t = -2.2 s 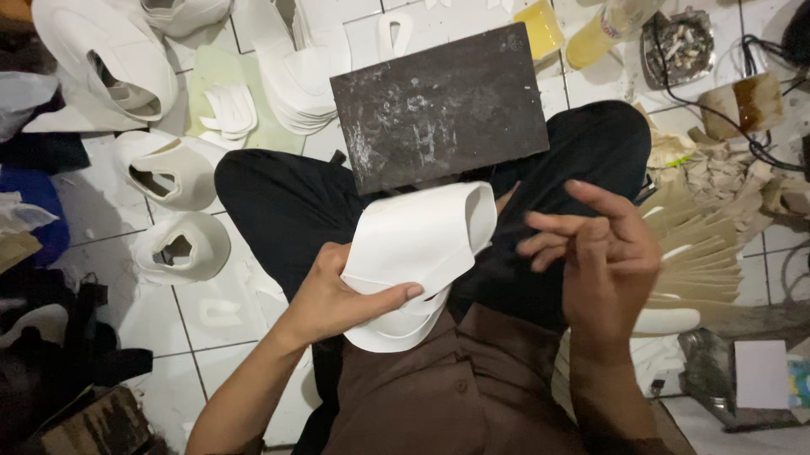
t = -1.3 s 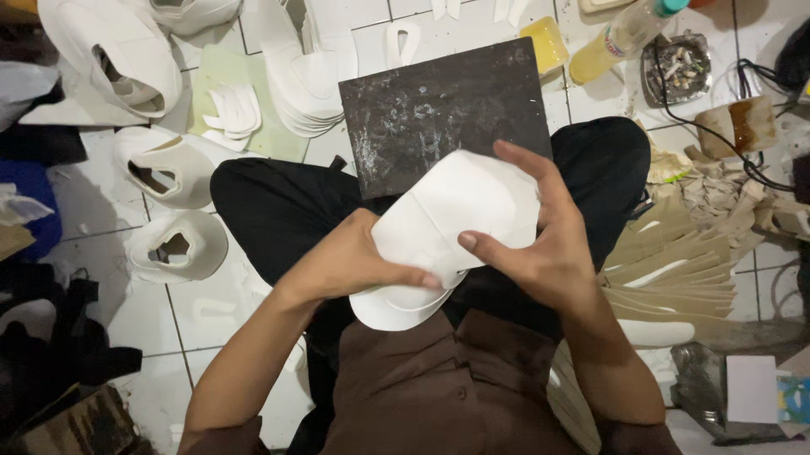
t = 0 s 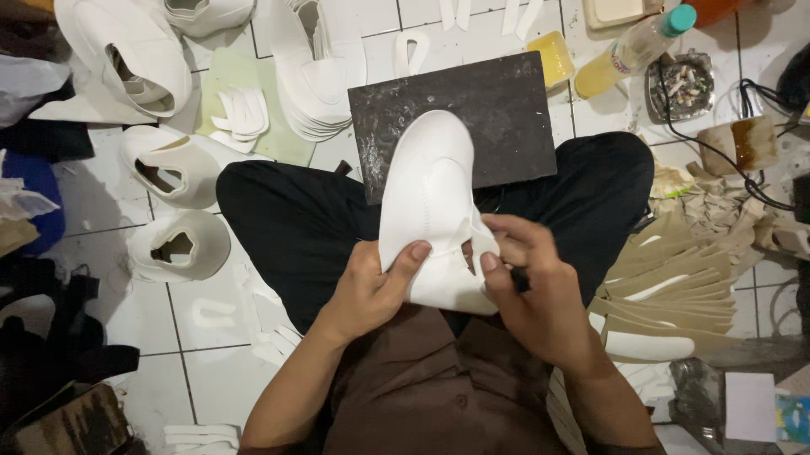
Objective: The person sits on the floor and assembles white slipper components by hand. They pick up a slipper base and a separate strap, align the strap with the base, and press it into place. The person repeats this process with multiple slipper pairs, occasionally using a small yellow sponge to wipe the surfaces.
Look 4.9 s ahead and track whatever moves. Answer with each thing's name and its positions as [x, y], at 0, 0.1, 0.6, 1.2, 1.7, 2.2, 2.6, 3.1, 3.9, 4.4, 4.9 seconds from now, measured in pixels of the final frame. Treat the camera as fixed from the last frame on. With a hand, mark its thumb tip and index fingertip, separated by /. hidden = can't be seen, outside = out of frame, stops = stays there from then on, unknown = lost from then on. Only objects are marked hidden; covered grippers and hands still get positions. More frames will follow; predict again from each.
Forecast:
white slipper upper: [433, 212] [435, 205] [441, 211] [439, 218] [438, 207] [445, 216] [444, 215] [453, 215] [443, 201] [448, 204] [451, 198]
left hand: [417, 251]/[414, 292] [423, 240]/[429, 283] [437, 277]/[441, 260] [430, 272]/[452, 239] [425, 230]/[427, 205] [438, 259]/[461, 246] [440, 247]/[462, 243] [452, 256]/[455, 215] [465, 244]/[447, 234] [460, 234]/[453, 242] [458, 237]/[436, 260]
right hand: [497, 261]/[499, 220] [495, 258]/[502, 219] [502, 242]/[490, 203] [494, 244]/[477, 232] [478, 268]/[478, 239] [487, 300]/[476, 272] [474, 306]/[471, 267] [488, 269]/[506, 253] [470, 241]/[482, 230] [476, 231]/[488, 222] [478, 238]/[486, 229]

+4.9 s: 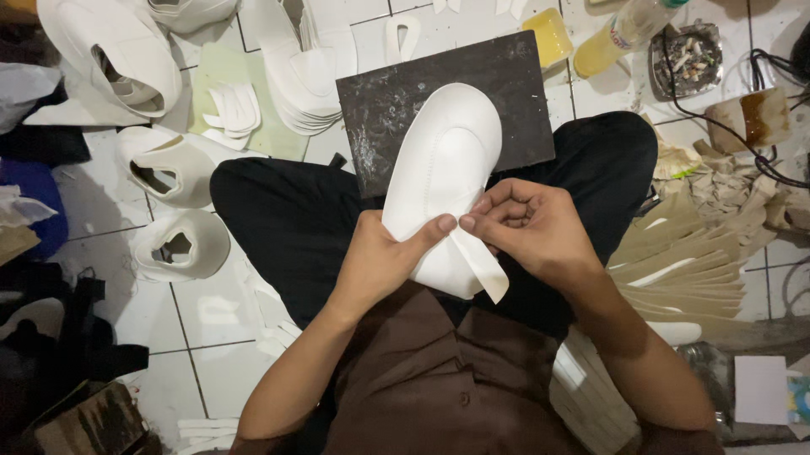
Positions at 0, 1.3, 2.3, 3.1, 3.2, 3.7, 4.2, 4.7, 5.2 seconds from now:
white slipper upper: [443, 190] [437, 173] [393, 161] [405, 207] [398, 252] [447, 190] [434, 212] [443, 229] [453, 243]
left hand: [450, 229]/[430, 253] [456, 221]/[435, 232] [424, 184]/[408, 211] [395, 267]/[416, 237] [275, 227]/[380, 226] [411, 254]/[431, 198] [401, 237]/[410, 214] [413, 240]/[413, 249] [406, 212]/[424, 231]
right hand: [473, 229]/[480, 220] [482, 241]/[479, 217] [461, 245]/[463, 230] [428, 244]/[437, 238] [435, 280]/[458, 263] [536, 180]/[545, 136] [470, 237]/[469, 213] [448, 280]/[468, 240] [443, 275]/[480, 243]

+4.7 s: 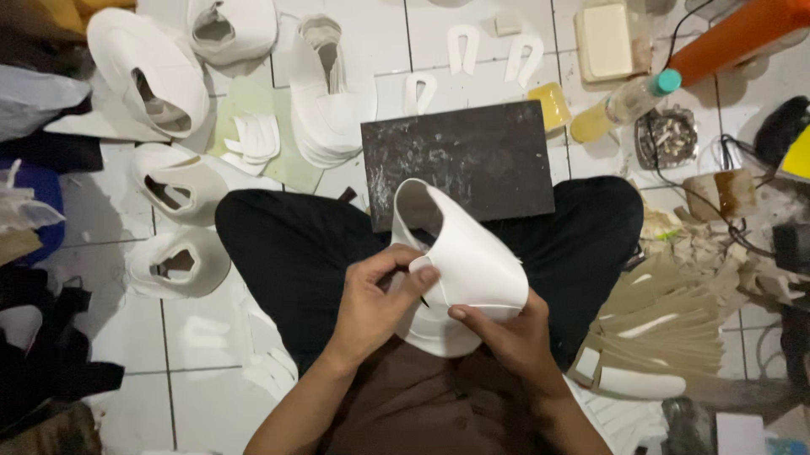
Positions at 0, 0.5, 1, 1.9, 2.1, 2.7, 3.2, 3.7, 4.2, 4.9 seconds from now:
white slipper upper: [458, 268] [472, 278] [484, 269] [519, 261] [517, 266] [497, 223] [473, 206] [453, 253] [448, 267] [455, 233]
left hand: [435, 276]/[433, 284] [431, 250]/[443, 269] [483, 304]/[467, 270] [537, 308]/[524, 289] [527, 312]/[516, 295] [454, 267]/[439, 267] [440, 276]/[406, 302] [408, 285]/[394, 269] [392, 279]/[412, 234] [377, 251]/[415, 240]
right hand: [458, 317]/[477, 280] [458, 312]/[494, 284] [487, 288]/[522, 242] [540, 295]/[557, 248] [567, 239]/[536, 228] [481, 262]/[488, 245] [460, 228]/[483, 208] [463, 277]/[474, 246] [449, 274]/[445, 239] [473, 249]/[464, 228]

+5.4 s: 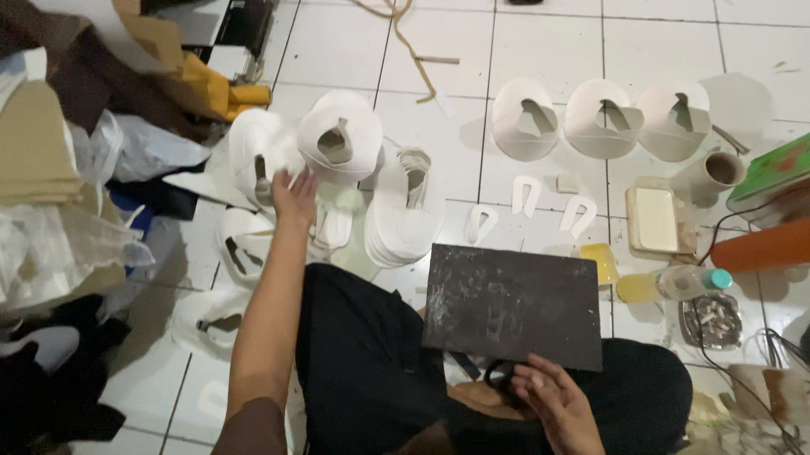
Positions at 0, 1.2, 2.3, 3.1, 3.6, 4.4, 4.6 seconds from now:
white slipper upper: [524, 120] [538, 107] [523, 292] [523, 292] [508, 286] [528, 285] [525, 289]
white U-shaped strap: [480, 224] [480, 224] [480, 224] [480, 224] [480, 224] [487, 223] [480, 173]
left hand: [280, 173]/[292, 174] [533, 158]/[541, 127] [592, 391]/[599, 365] [559, 373]/[567, 366] [422, 304]/[420, 317] [482, 220]/[471, 206] [471, 184]/[477, 179]
right hand: [537, 382]/[531, 365] [650, 395]/[660, 420] [637, 407]/[594, 371] [559, 427]/[542, 383] [516, 327]/[538, 286] [554, 327]/[572, 300] [579, 349]/[600, 325]

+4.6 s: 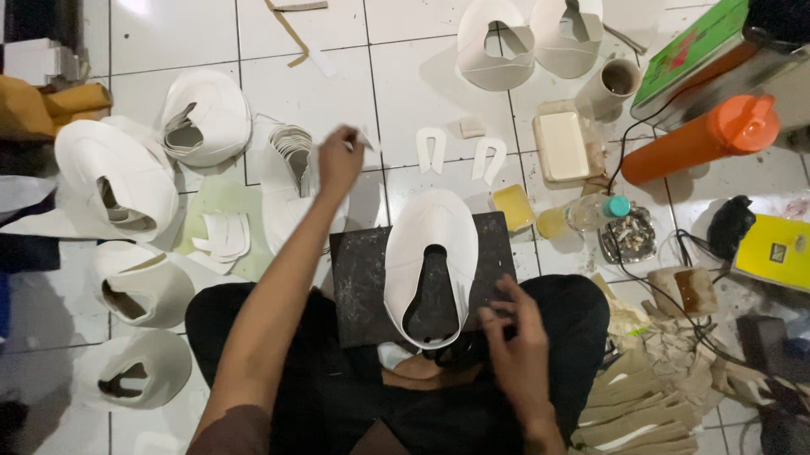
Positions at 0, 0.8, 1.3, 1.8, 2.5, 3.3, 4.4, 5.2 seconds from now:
white slipper upper: [432, 263] [432, 263] [432, 263] [426, 295] [430, 284] [423, 351] [439, 368] [443, 390]
white U-shaped strap: [364, 142] outside [542, 403] [531, 375] [538, 378] outside outside outside
left hand: [358, 157]/[362, 150] [370, 316]/[361, 304] [399, 270]/[388, 253] [423, 325]/[402, 278] [422, 270]/[382, 238] [418, 339]/[434, 332] [439, 367]/[459, 342] [459, 396]/[460, 383]
right hand: [487, 320]/[506, 288] outside/[587, 442] [549, 378]/[539, 353] [535, 354]/[523, 335] [540, 357]/[530, 339] [484, 442]/[487, 430] outside outside

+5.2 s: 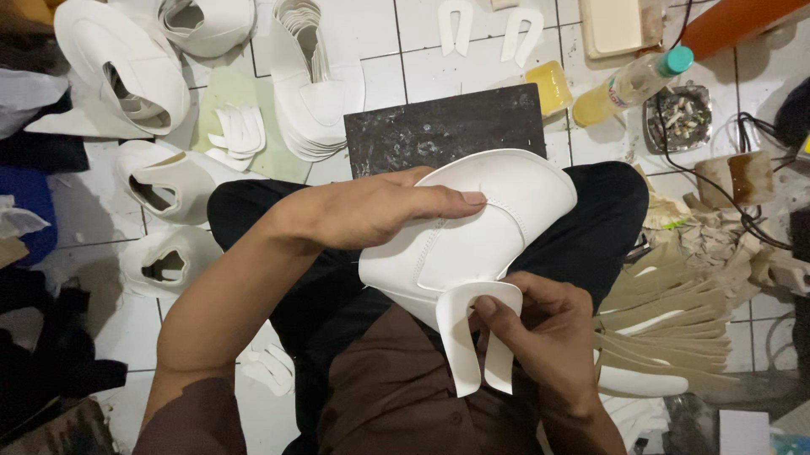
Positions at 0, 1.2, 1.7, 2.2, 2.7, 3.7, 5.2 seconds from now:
white slipper upper: [462, 234] [426, 268] [458, 294] [466, 248] [477, 242] [475, 252] [462, 279]
white U-shaped strap: [478, 326] [493, 315] [546, 302] [541, 294] [538, 313] [514, 303] [496, 330]
left hand: [478, 201]/[480, 222] [423, 247]/[463, 252] [450, 301]/[474, 275] [454, 289]/[455, 275] [462, 310]/[453, 290] [458, 312]/[455, 281] [449, 342]/[424, 330]
right hand: [478, 307]/[479, 325] [465, 306]/[484, 287] [520, 322]/[533, 292] [493, 314]/[523, 288] [481, 308]/[509, 295] [494, 311]/[503, 302] [498, 321]/[526, 332]

